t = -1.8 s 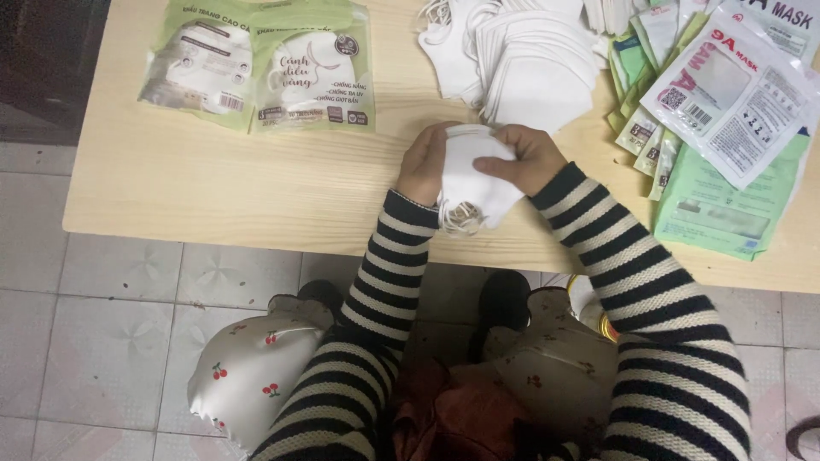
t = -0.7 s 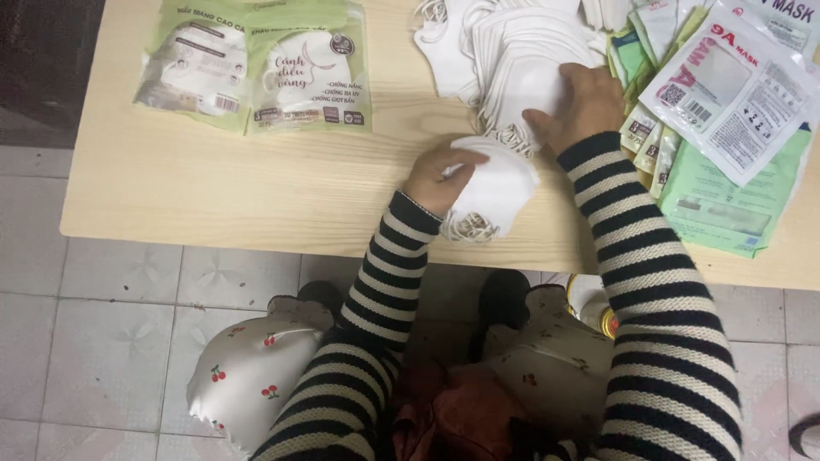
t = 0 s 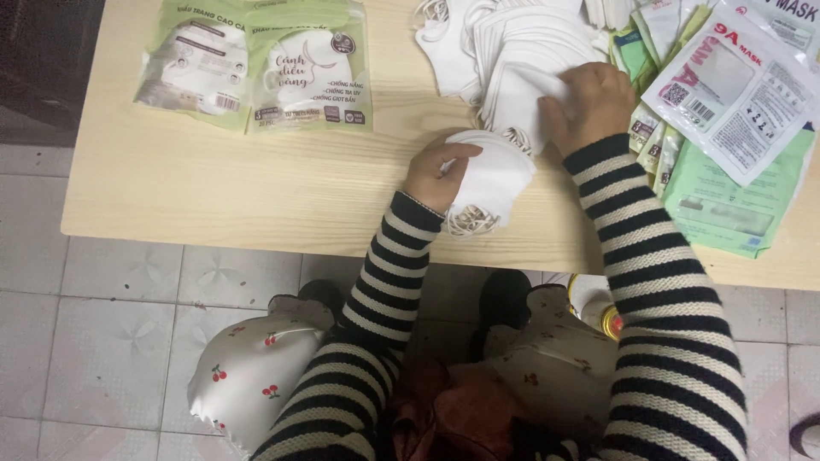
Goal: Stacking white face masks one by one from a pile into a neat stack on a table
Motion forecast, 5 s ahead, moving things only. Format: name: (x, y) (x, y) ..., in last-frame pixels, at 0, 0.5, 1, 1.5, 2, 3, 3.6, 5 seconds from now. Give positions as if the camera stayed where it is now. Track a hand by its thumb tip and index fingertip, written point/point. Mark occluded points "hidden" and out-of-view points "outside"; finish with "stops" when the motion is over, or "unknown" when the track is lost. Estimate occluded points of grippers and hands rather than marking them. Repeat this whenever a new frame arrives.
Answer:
stack of white face masks: (487, 179) (485, 176) (483, 174) (478, 180) (483, 175) (482, 175) (464, 182) (479, 172)
white face mask: (530, 102) (527, 105) (533, 91) (485, 168) (487, 165) (488, 165) hidden hidden
white face mask: hidden hidden hidden (529, 93) (529, 93) (522, 106) (508, 134) (483, 159)
left hand: (465, 156)/(479, 153) (460, 154)/(475, 147) (459, 154)/(473, 146) (466, 138)/(472, 138) (458, 141)/(472, 136) (458, 142)/(469, 136) (431, 128)/(455, 128) (446, 135)/(459, 131)
right hand: (547, 97)/(563, 78) (553, 98)/(552, 81) (577, 68)/(574, 68) (489, 145)/(493, 140) (536, 108)/(570, 67) (536, 106)/(554, 95) (525, 118)/(537, 116) (563, 93)/(559, 91)

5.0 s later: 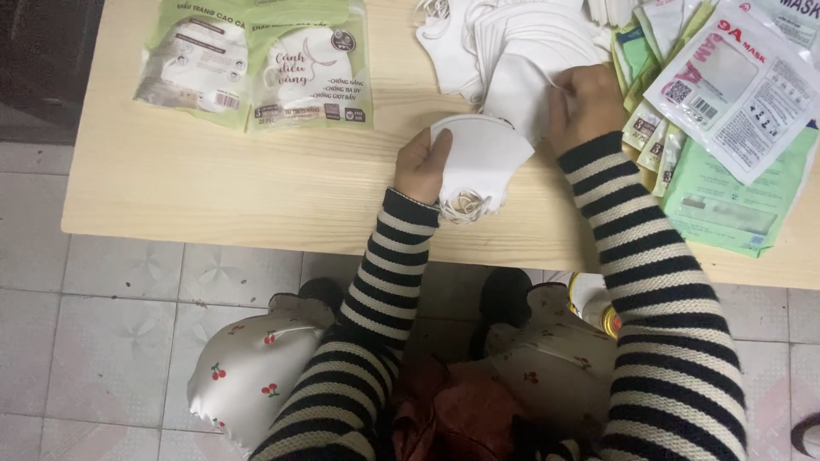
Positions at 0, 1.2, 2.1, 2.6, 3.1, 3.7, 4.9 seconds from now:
white face mask: (519, 92) (486, 148) (490, 158) (490, 158) hidden hidden hidden
white face mask: hidden (524, 71) (526, 84) (516, 91) (523, 112) (480, 158) (491, 158)
right hand: (564, 90)/(560, 87) (536, 82)/(542, 76) (533, 106)/(563, 67) (549, 88)/(540, 70) (559, 67)/(562, 87) (497, 130)/(498, 135) (539, 106)/(579, 39)

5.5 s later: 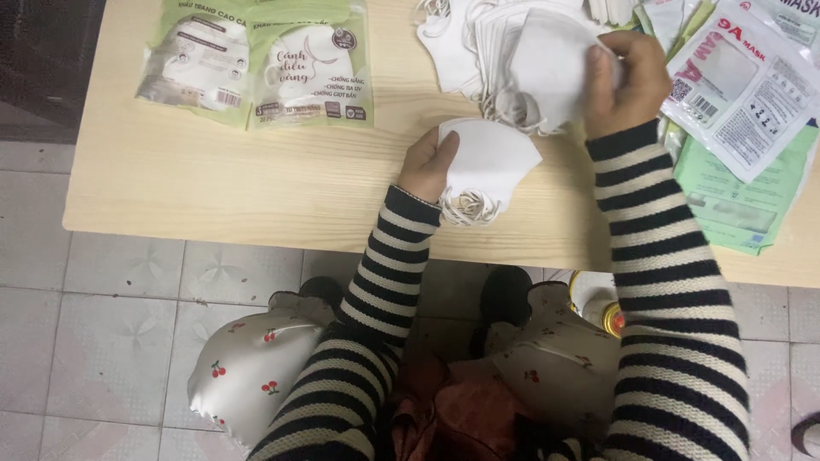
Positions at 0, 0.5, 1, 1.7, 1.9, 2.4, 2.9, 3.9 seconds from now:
stack of white face masks: (484, 169) (466, 182) (469, 180) (471, 179) stops
white face mask: (551, 69) (509, 144) (492, 159) (487, 161) (487, 161) (484, 166) (474, 174) (479, 171)
left hand: (455, 134)/(469, 128) (450, 131)/(472, 130) (441, 122)/(457, 119) (444, 122)/(462, 130) (444, 122)/(462, 126) (456, 134)/(462, 126) (462, 143)/(470, 131) (471, 142)/(470, 128)
right hand: (603, 43)/(601, 48) (533, 106)/(533, 104) (513, 123)/(515, 120) (507, 124)/(511, 122) (506, 124)/(509, 123) (501, 129)/(505, 125) (462, 160)/(469, 127) (481, 136)/(479, 120)

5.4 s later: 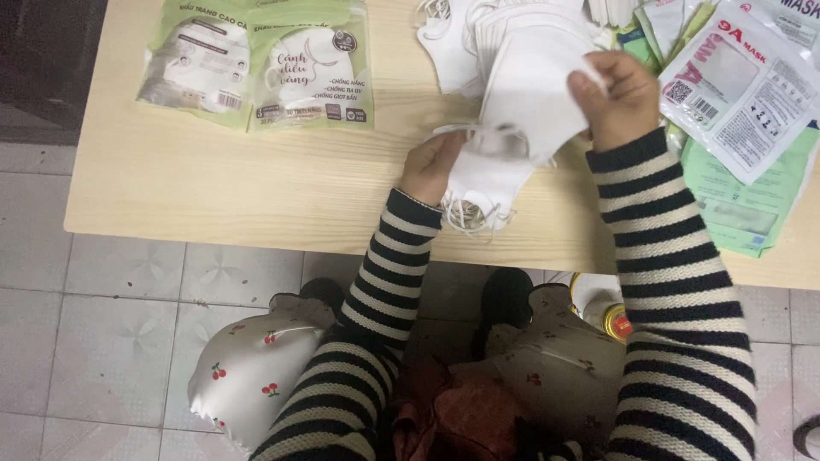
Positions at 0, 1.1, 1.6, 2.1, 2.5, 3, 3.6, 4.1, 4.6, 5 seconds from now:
white face mask: (538, 95) (471, 157) hidden hidden hidden hidden hidden hidden hidden hidden
white face mask: hidden (532, 126) (484, 161) (492, 163) (493, 163) (493, 167) hidden hidden hidden hidden
white face mask: hidden hidden (541, 63) (541, 63) (541, 63) (545, 71) (492, 159) (492, 160) (492, 159) hidden
white face mask: hidden hidden hidden hidden hidden hidden (540, 54) (540, 54) (549, 58) (493, 153)
right hand: (573, 73)/(579, 70) (552, 103)/(564, 82) (499, 134)/(505, 121) (545, 85)/(595, 35) (553, 83)/(586, 54) (588, 55)/(599, 57) (550, 92)/(547, 99) (543, 84)/(588, 40) (595, 40)/(602, 50) (523, 131)/(529, 128)

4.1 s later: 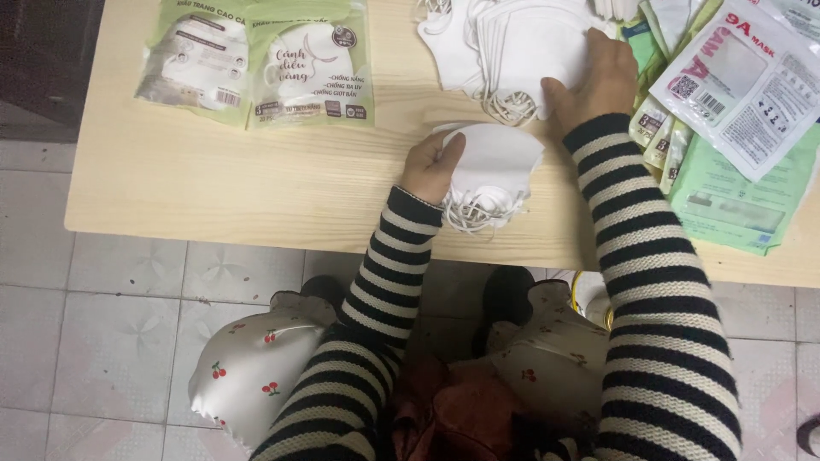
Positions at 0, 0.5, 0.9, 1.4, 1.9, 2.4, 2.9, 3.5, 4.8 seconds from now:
white face mask: (541, 51) (553, 53) (496, 150) (496, 156) (495, 155) (500, 153) hidden hidden hidden
white face mask: hidden hidden (549, 45) (549, 45) (549, 45) (540, 53) (519, 116) (493, 139) (490, 138)
white face mask: hidden hidden hidden hidden hidden hidden hidden (546, 39) (573, 38)
left hand: (460, 136)/(472, 128) (453, 131)/(471, 135) (450, 120)/(475, 123) (455, 132)/(474, 134) (457, 133)/(473, 130) (464, 138)/(472, 127) (441, 126)/(461, 124) (450, 129)/(464, 123) (448, 129)/(465, 136)
right hand: (547, 80)/(593, 35) (600, 34)/(607, 45) (526, 128)/(532, 125) (534, 97)/(532, 105) (541, 77)/(601, 23) (583, 57)/(591, 57) (550, 94)/(555, 95) (542, 89)/(543, 93) (624, 35)/(642, 22)

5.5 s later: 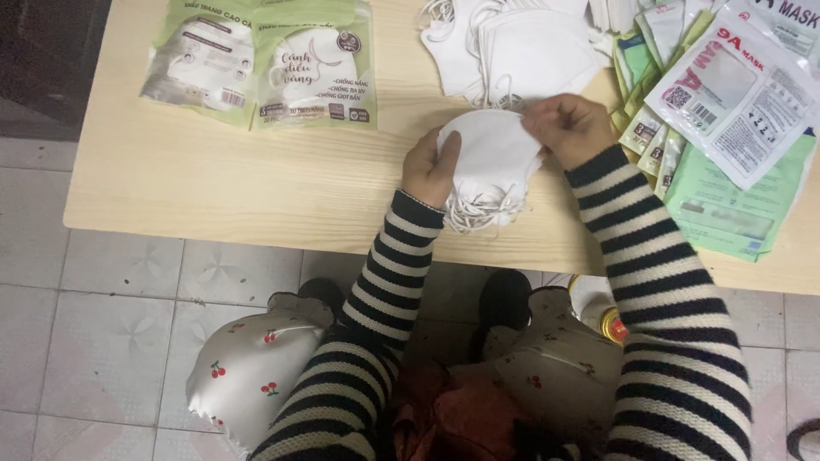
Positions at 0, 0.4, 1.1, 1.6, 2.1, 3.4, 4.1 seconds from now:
stack of white face masks: (487, 175) (491, 176) (494, 173) (481, 154) (473, 153) (472, 111) (472, 111)
white face mask: (541, 51) (541, 51) (573, 50) (501, 118) (484, 122) hidden hidden
white face mask: hidden hidden hidden (520, 19) (520, 19) (505, 3) outside
left hand: (454, 132)/(462, 125) (454, 136)/(462, 129) (460, 145)/(473, 125) (436, 110)/(451, 100) (460, 126)/(459, 124) (468, 52)/(444, 74) outside
right hand: (524, 120)/(530, 109) (527, 84)/(593, 27) (614, 51)/(624, 59) (527, 103)/(531, 102) (554, 23)/(561, 25) (532, 9)/outside outside

